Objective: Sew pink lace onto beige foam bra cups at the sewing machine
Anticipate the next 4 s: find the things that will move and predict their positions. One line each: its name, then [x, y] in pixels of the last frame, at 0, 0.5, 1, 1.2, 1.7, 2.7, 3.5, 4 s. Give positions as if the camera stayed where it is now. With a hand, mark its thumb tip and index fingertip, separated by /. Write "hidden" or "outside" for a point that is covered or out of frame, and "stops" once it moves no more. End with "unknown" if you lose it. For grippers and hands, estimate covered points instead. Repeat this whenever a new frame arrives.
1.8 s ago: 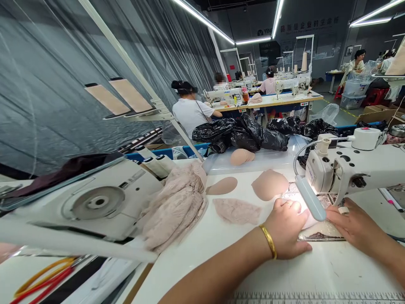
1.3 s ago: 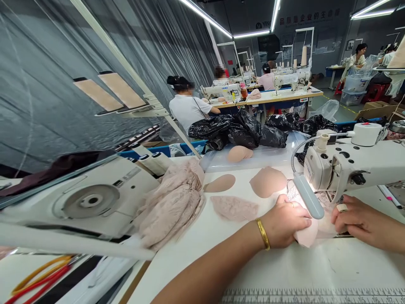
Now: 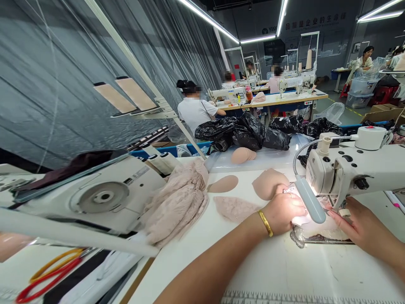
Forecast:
pink lace and foam cup assembly: [311, 216] [311, 217] [312, 216] [309, 212] [303, 207] [294, 189] stops
pink lace piece: [236, 209] [236, 209] [236, 209] [236, 209] [236, 209] [242, 221] [270, 294] outside
right hand: [334, 213]/[327, 211] [334, 214]/[327, 211] [333, 216]/[330, 215] [330, 223]/[323, 220] [326, 229]/[319, 231] [328, 224]/[321, 216] [274, 248]/[274, 246] [280, 263]/[289, 261]

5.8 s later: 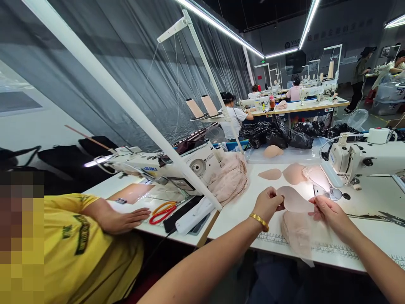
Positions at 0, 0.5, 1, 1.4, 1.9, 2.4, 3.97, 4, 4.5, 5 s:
pink lace piece: [299, 234] [298, 237] [306, 204] [291, 194] [291, 197] [291, 197] [296, 189] [296, 190] [300, 206] [313, 225]
beige teardrop foam piece: [294, 200] [301, 215] [308, 193] [318, 199] [323, 199] [323, 198] hidden hidden [305, 208] [315, 225]
left hand: [287, 197]/[278, 200] [309, 239]/[311, 200] [302, 201]/[294, 201] [311, 210]/[311, 212] [315, 205]/[313, 208] [318, 202]/[315, 209] [320, 192]/[319, 192] [318, 191]/[320, 191] [306, 208]/[312, 212] [311, 213]/[314, 206]
right hand: [315, 197]/[309, 205] [310, 227]/[302, 223] [324, 200]/[314, 196] [323, 205]/[321, 211] [337, 205]/[325, 205] [338, 204]/[327, 207] [340, 198]/[338, 205] [339, 198]/[338, 205] [318, 215]/[320, 202] [333, 217]/[331, 202]

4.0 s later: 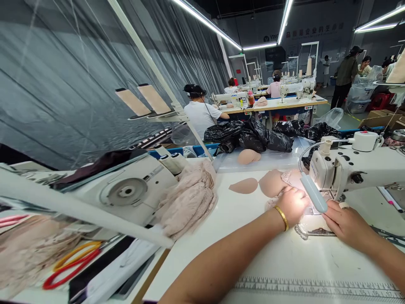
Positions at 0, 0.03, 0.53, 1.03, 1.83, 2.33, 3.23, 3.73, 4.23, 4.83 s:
pink lace piece: [277, 204] [277, 205] [281, 236] [297, 266] [309, 265] [311, 263] [315, 253] [316, 251] [300, 231] [330, 279]
beige teardrop foam piece: hidden hidden [289, 245] [302, 274] [311, 272] [314, 272] [317, 261] [318, 259] [310, 249] [325, 249]
left hand: [304, 206]/[303, 206] [302, 206]/[303, 205] [287, 248]/[296, 244] [294, 262]/[298, 240] [294, 249]/[294, 232] [300, 257]/[309, 240] [305, 237]/[312, 230] [313, 237]/[317, 228] [302, 224]/[301, 219] [320, 299]/outside
right hand: [327, 215]/[325, 222] [326, 216]/[325, 223] [303, 253]/[305, 226] [322, 256]/[318, 224] [322, 267]/[322, 229] [323, 267]/[324, 231] [327, 249]/[327, 220] [326, 249]/[328, 219] [345, 234]/[338, 217] [332, 240]/[327, 245]

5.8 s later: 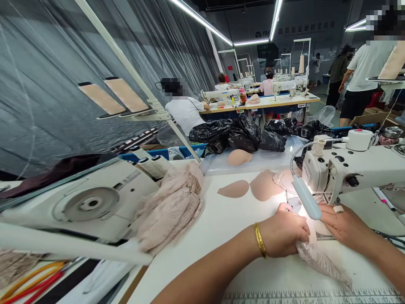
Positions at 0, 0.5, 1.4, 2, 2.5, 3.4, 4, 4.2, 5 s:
pink lace piece: [316, 255] [315, 255] [310, 232] [312, 222] [312, 218] [312, 221] [310, 220] stops
left hand: [300, 247]/[300, 250] [300, 245]/[299, 248] [287, 221]/[291, 229] [300, 215]/[299, 225] [305, 218]/[307, 220] [295, 229]/[296, 231] [299, 219]/[305, 219] stops
right hand: [324, 217]/[309, 217] [325, 218]/[312, 220] [325, 238]/[317, 246] [329, 223]/[319, 224] [329, 212]/[319, 210] [332, 214]/[316, 214] [328, 215]/[307, 206] [328, 215]/[308, 208] [329, 212]/[321, 211]

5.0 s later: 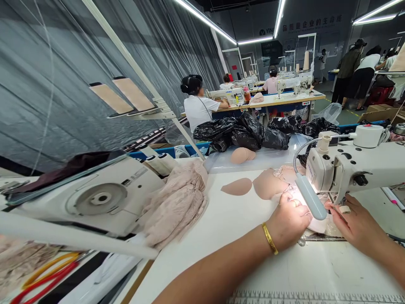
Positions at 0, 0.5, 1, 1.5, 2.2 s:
pink lace and foam cup assembly: [285, 174] [285, 174] [285, 174] [285, 173] [272, 211]
pink lace piece: [314, 219] [303, 206] [301, 199] [299, 191] [296, 188]
left hand: [305, 219]/[311, 217] [314, 239]/[310, 236] [305, 216]/[304, 219] [287, 173]/[291, 170] [300, 236]/[297, 237]
right hand: [335, 212]/[326, 210] [333, 227]/[325, 233] [329, 221]/[320, 224] [328, 220]/[322, 224] [327, 217]/[323, 223]

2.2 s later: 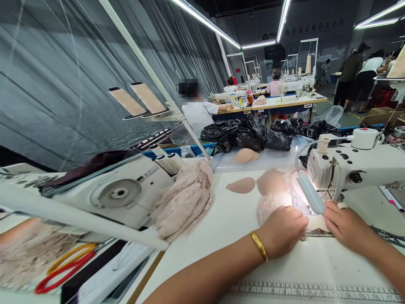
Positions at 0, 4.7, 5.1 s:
pink lace and foam cup assembly: [275, 208] [252, 278] outside
pink lace piece: [297, 187] [265, 245] [290, 262]
black thread snips: [385, 234] [358, 277] [301, 267]
left hand: [300, 232]/[297, 233] [282, 255]/[282, 222] [310, 302]/[305, 229]
right hand: [327, 215]/[322, 221] [338, 278]/[334, 255] [310, 267]/[304, 261]

